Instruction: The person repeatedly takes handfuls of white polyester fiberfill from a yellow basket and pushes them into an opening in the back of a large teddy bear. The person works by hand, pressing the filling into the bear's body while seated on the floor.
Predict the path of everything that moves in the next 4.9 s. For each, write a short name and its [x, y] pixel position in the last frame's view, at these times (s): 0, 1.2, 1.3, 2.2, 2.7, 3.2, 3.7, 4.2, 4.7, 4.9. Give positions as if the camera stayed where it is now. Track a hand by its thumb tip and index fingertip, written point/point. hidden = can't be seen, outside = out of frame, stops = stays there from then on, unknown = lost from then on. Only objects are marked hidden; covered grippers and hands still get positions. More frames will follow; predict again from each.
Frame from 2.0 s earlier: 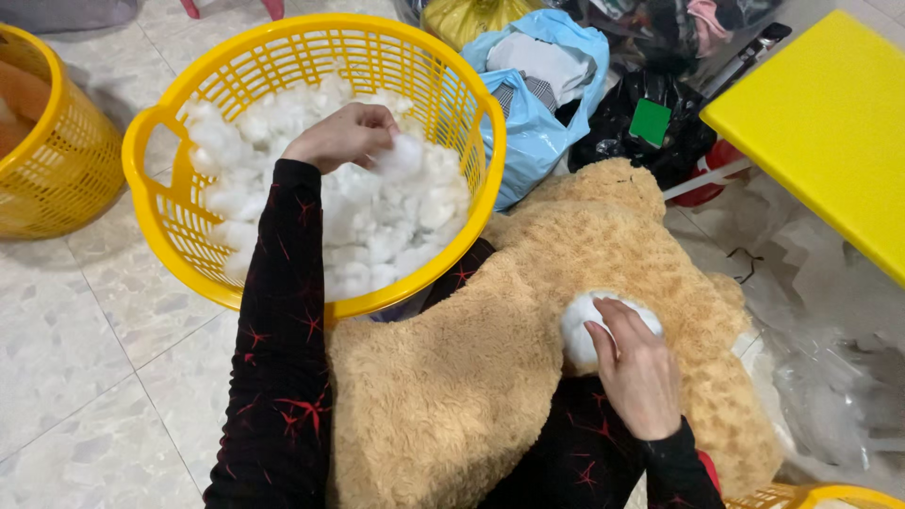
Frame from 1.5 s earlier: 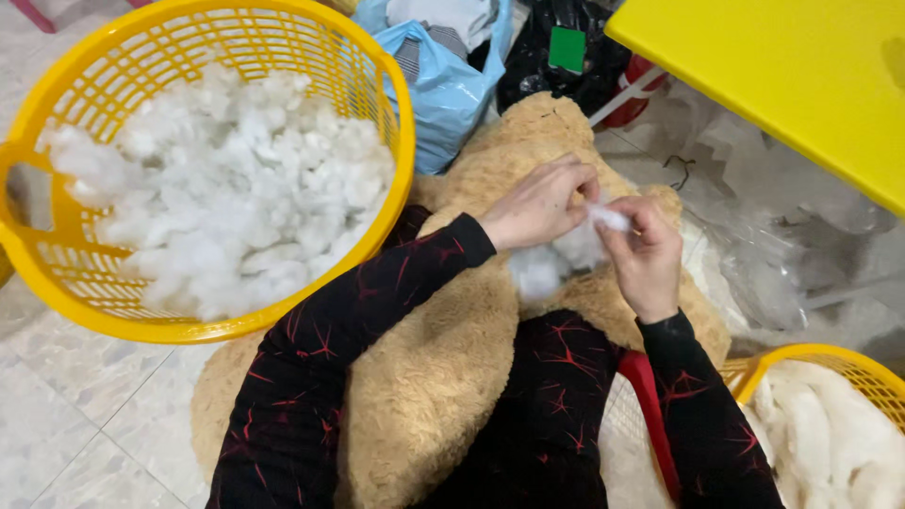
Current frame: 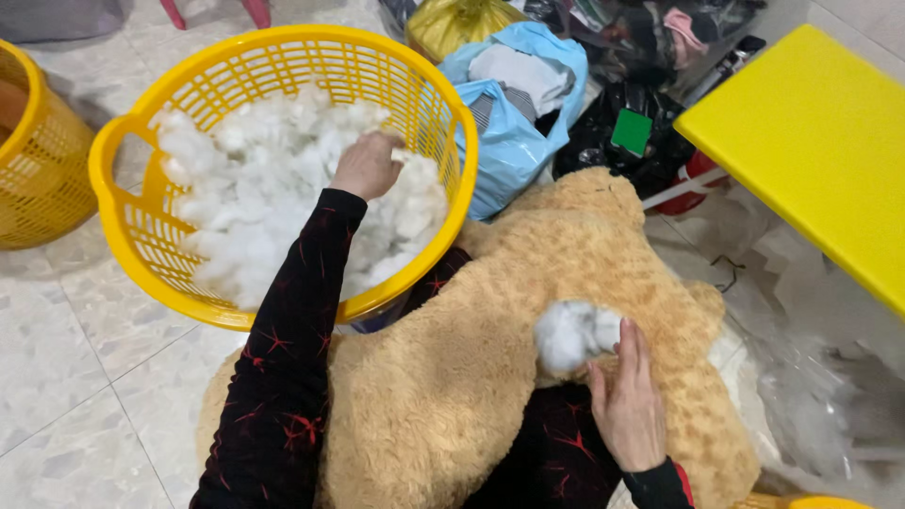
large tan teddy bear: [516, 328] [516, 328] [516, 328] [516, 328] [508, 336] [500, 347] [510, 344] [509, 332] stops
handful of white fiberfill: hidden [390, 127] [394, 127] [620, 357] [579, 337] hidden hidden hidden hidden hidden
left hand: [401, 164]/[399, 146] [372, 126]/[371, 120] [376, 123]/[380, 116] [602, 354]/[604, 344] [534, 402]/[544, 344] [506, 404]/[501, 383] [548, 394]/[540, 386] [404, 181]/[407, 177] [385, 169]/[385, 171] [417, 181]/[422, 181]
right hand: [592, 366]/[632, 319] [562, 368]/[583, 331] [564, 368]/[585, 329] [623, 362]/[629, 359] [572, 376]/[577, 357] [544, 415]/[556, 414] [583, 403]/[580, 373] [586, 369]/[586, 340] [568, 369]/[567, 343] [565, 371]/[564, 344]

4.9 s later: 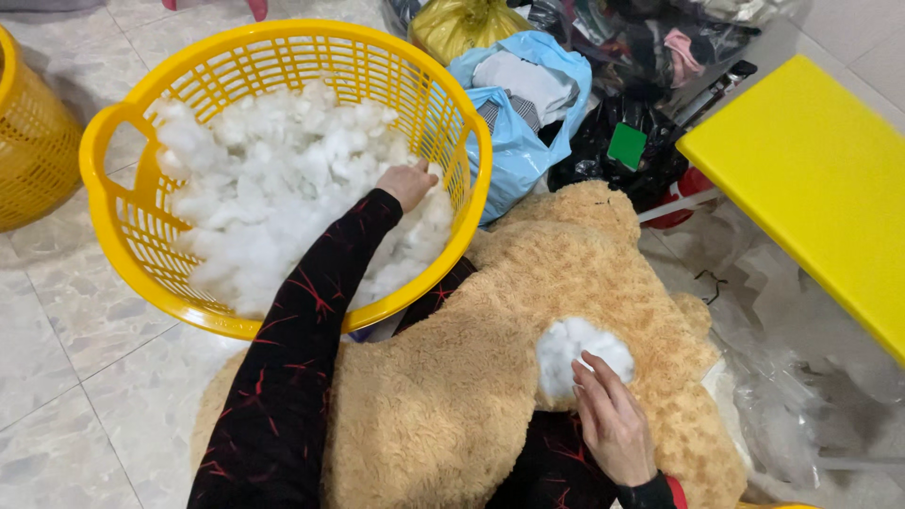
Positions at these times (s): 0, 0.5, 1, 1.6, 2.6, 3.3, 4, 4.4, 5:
large tan teddy bear: [516, 342] [516, 342] [516, 342] [516, 342] [525, 365] [516, 349] [530, 353] [524, 344] [524, 361]
handful of white fiberfill: hidden [421, 184] [385, 136] [624, 286] [589, 372] hidden hidden hidden hidden
left hand: [422, 185]/[427, 185] [409, 205]/[409, 186] [377, 130]/[380, 134] [617, 278]/[614, 264] [567, 419]/[547, 382] [665, 384]/[633, 371] [610, 422]/[632, 380] [631, 379]/[622, 370] [595, 404]/[596, 388]
right hand: [576, 394]/[577, 366] [581, 382]/[581, 362] [567, 363]/[560, 348] [598, 344]/[605, 308] [592, 414]/[599, 405] [733, 413]/[737, 395] [736, 419]/[748, 406] [720, 416]/[739, 397] [614, 401]/[620, 359]

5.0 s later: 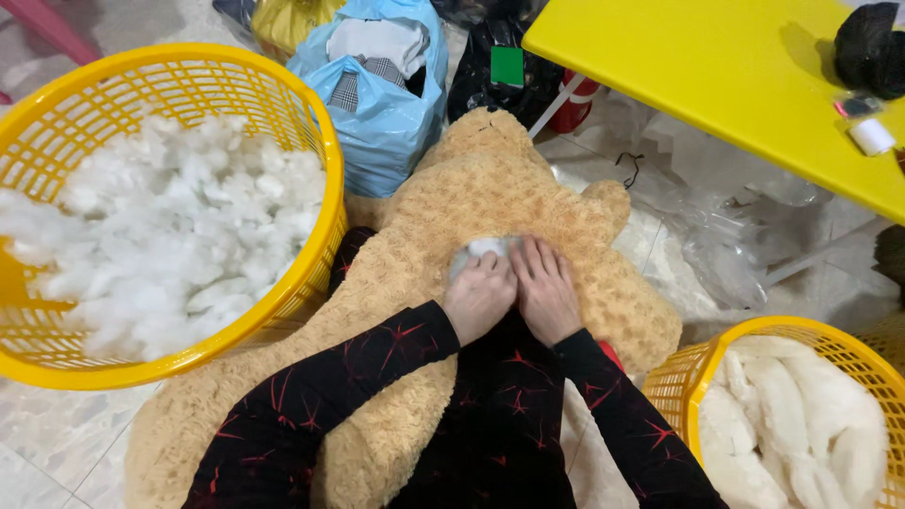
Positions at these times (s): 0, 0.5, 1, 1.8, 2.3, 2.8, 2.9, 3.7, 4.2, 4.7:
left hand: [504, 289]/[502, 275] [477, 244]/[476, 195] [472, 248]/[470, 209] [517, 287]/[535, 271] [568, 280]/[568, 277] [518, 250]/[522, 249] [520, 252]/[523, 241] [507, 288]/[500, 286] [494, 256]/[508, 243] [498, 246]/[506, 235]
right hand: [520, 279]/[512, 240] [490, 233]/[509, 257] [525, 251]/[523, 238] [623, 261]/[632, 271] [635, 268]/[639, 279] [632, 261]/[641, 256] [604, 270]/[604, 255] [543, 299]/[550, 290] [518, 296]/[544, 286] [538, 298]/[528, 275]

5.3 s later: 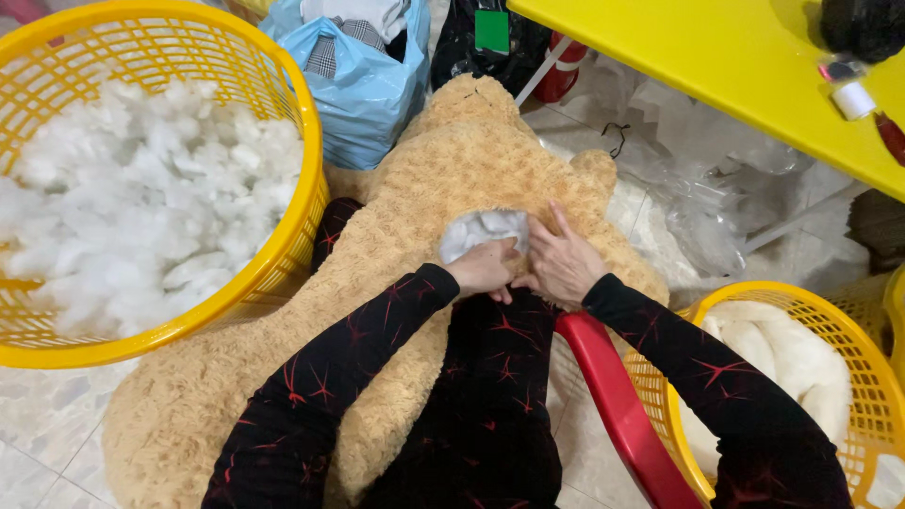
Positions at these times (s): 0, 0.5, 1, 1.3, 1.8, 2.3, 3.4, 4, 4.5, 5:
large tan teddy bear: [427, 252] [417, 264] [423, 272] [423, 272] [423, 272] [423, 272] [426, 262] stops
handful of white fiberfill: hidden hidden hidden hidden [242, 192] [499, 213] [486, 252] hidden hidden hidden
left hand: [505, 274]/[517, 243] [411, 161]/[414, 129] [244, 248]/[246, 224] [246, 239]/[243, 235] [222, 179]/[226, 179] [481, 203]/[485, 193] [455, 297]/[459, 274] [438, 291]/[439, 276] [437, 284]/[455, 262] [497, 286]/[504, 269]
right hand: [520, 284]/[546, 252] [465, 249]/[470, 228] [223, 220]/[231, 218] [246, 196]/[250, 193] [242, 213]/[233, 168] [507, 213]/[508, 207] [481, 311]/[483, 299] [476, 303]/[472, 265] [459, 314]/[453, 305] [495, 310]/[497, 288]

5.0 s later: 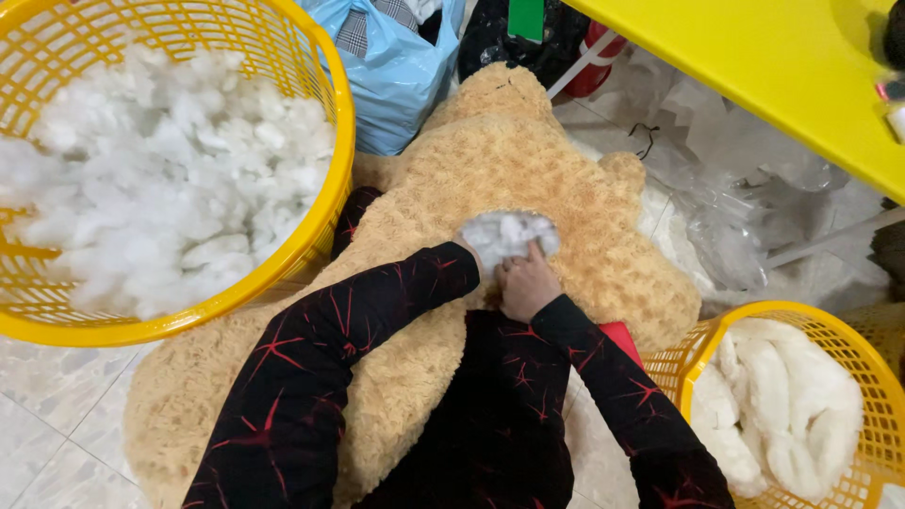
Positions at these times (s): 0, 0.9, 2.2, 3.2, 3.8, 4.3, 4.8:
handful of white fiberfill: hidden hidden hidden [151, 171] [399, 132] [508, 223] [509, 216]
left hand: [510, 273]/[518, 257] [482, 217]/[503, 228] [496, 229]/[487, 231] [141, 173]/[148, 173] [392, 156]/[364, 88] [498, 235]/[519, 185] [487, 242]/[497, 222]
right hand: [506, 297]/[509, 275] [508, 250]/[526, 239] [516, 235]/[525, 234] [329, 212]/[324, 192] [426, 168]/[432, 128] [525, 240]/[525, 193] [517, 246]/[513, 221]

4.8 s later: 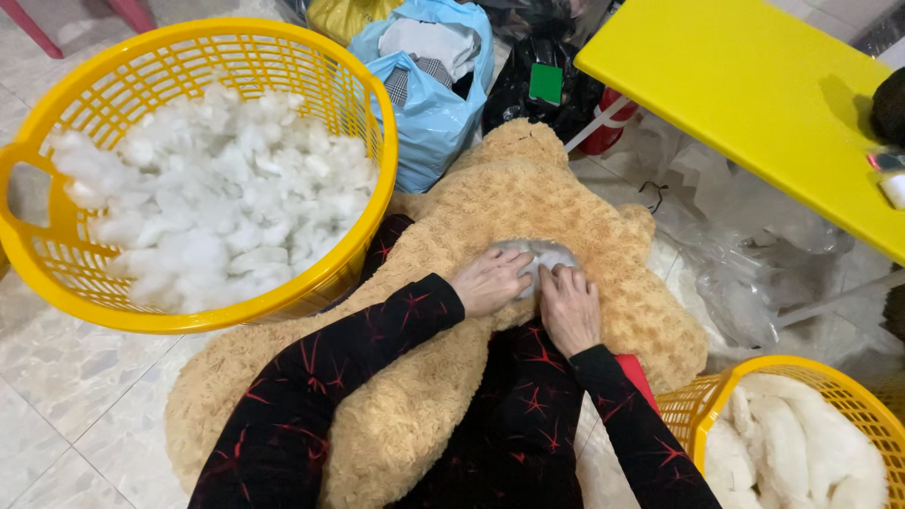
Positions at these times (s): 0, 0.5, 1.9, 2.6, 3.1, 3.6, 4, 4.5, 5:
large tan teddy bear: [467, 283] [467, 283] [440, 309] [440, 309] [440, 309] [440, 309] [466, 295] [455, 298] [401, 306]
handful of white fiberfill: hidden hidden hidden [280, 243] [282, 216] [503, 213] [546, 281] [514, 284] hidden
left hand: [515, 289]/[526, 270] [502, 271]/[508, 255] [258, 264]/[261, 263] [270, 239]/[269, 237] [276, 234]/[268, 191] [413, 232]/[429, 221] [520, 290]/[536, 262] [477, 286]/[491, 265] [198, 244]/[185, 239]
right hand: [544, 295]/[542, 271] [562, 291]/[556, 267] [270, 257]/[269, 232] [271, 240]/[268, 210] [300, 214]/[301, 203] [546, 206]/[539, 210] [561, 296]/[562, 272] [531, 310]/[531, 292] [335, 280]/[328, 257]

